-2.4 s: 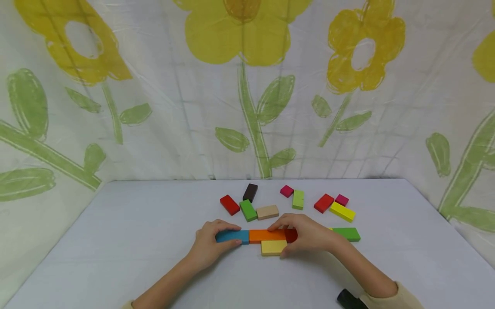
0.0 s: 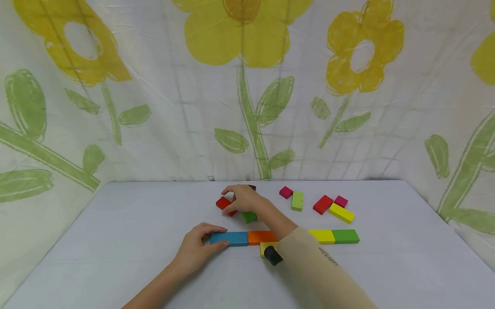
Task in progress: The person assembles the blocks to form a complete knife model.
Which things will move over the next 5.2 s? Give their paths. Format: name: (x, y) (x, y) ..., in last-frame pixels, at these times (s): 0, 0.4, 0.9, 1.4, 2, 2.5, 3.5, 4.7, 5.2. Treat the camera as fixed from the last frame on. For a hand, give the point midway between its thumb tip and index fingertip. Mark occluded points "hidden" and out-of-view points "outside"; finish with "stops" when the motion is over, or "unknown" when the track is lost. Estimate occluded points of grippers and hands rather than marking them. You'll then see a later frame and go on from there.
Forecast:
red rectangular block: (226, 206) (226, 206) (223, 201) (226, 201) (231, 199) (240, 205) (261, 228) (275, 257) (276, 261)
right hand: (219, 205) (218, 205) (216, 200) (221, 198) (226, 199) (235, 206) (257, 229) (271, 258) (271, 263)

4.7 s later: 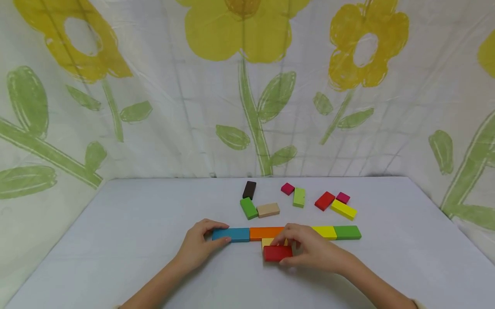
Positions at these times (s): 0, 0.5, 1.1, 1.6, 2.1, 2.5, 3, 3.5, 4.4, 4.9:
right hand: (272, 255) (272, 259) (272, 262) (272, 261) (273, 260) (273, 252) (259, 218) (241, 203) (239, 207) (237, 206)

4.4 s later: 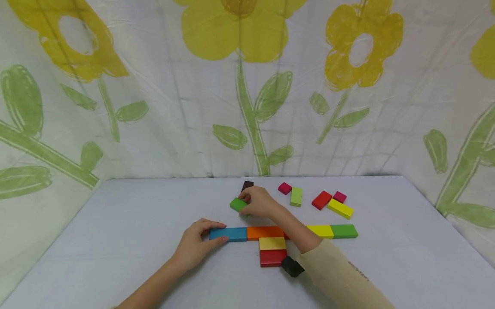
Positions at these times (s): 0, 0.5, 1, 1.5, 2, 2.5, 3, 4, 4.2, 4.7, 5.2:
green rectangular block: (241, 206) (240, 205) (244, 208) (252, 217) (262, 230) (273, 249) (277, 264) (276, 276) stops
right hand: (236, 207) (235, 205) (240, 209) (247, 218) (256, 231) (266, 249) (271, 264) (268, 281) (268, 279) (269, 276) (270, 275)

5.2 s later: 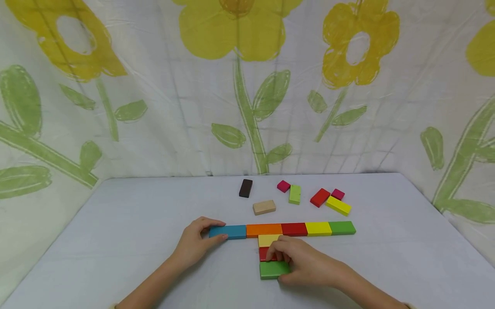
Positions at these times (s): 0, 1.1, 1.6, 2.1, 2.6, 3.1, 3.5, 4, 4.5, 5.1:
lime green block: (295, 194) (295, 194) (295, 194) (295, 194) (295, 194) (294, 195) (293, 198) (291, 200) (292, 200) (295, 206)
left hand: (223, 231) (244, 230) (271, 257) stops
right hand: (269, 272) (277, 254) (288, 233) (296, 207) (293, 189) (289, 193) (288, 198) (289, 202) (289, 200) (292, 209)

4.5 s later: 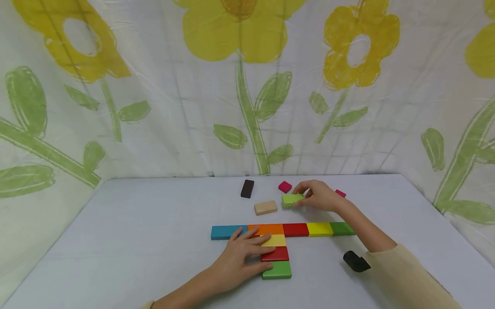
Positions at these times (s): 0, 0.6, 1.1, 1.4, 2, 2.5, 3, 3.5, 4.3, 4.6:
lime green block: (293, 200) (296, 206) (301, 219) (300, 229) (299, 237) (299, 239) stops
right hand: (291, 201) (293, 209) (298, 222) (298, 232) (296, 239) (296, 241) (296, 245) (296, 244) (311, 225) (323, 214)

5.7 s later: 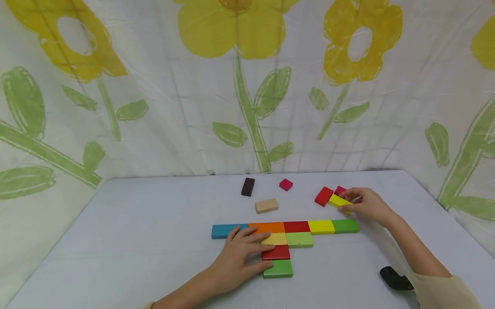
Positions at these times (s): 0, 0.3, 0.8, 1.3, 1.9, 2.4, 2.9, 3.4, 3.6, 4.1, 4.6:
bright yellow block: (341, 203) (341, 203) (338, 200) (332, 209) (323, 225) (315, 235) (307, 247) (303, 252) stops
right hand: (338, 204) (337, 203) (334, 202) (326, 211) (317, 226) (309, 237) (301, 247) (297, 254) stops

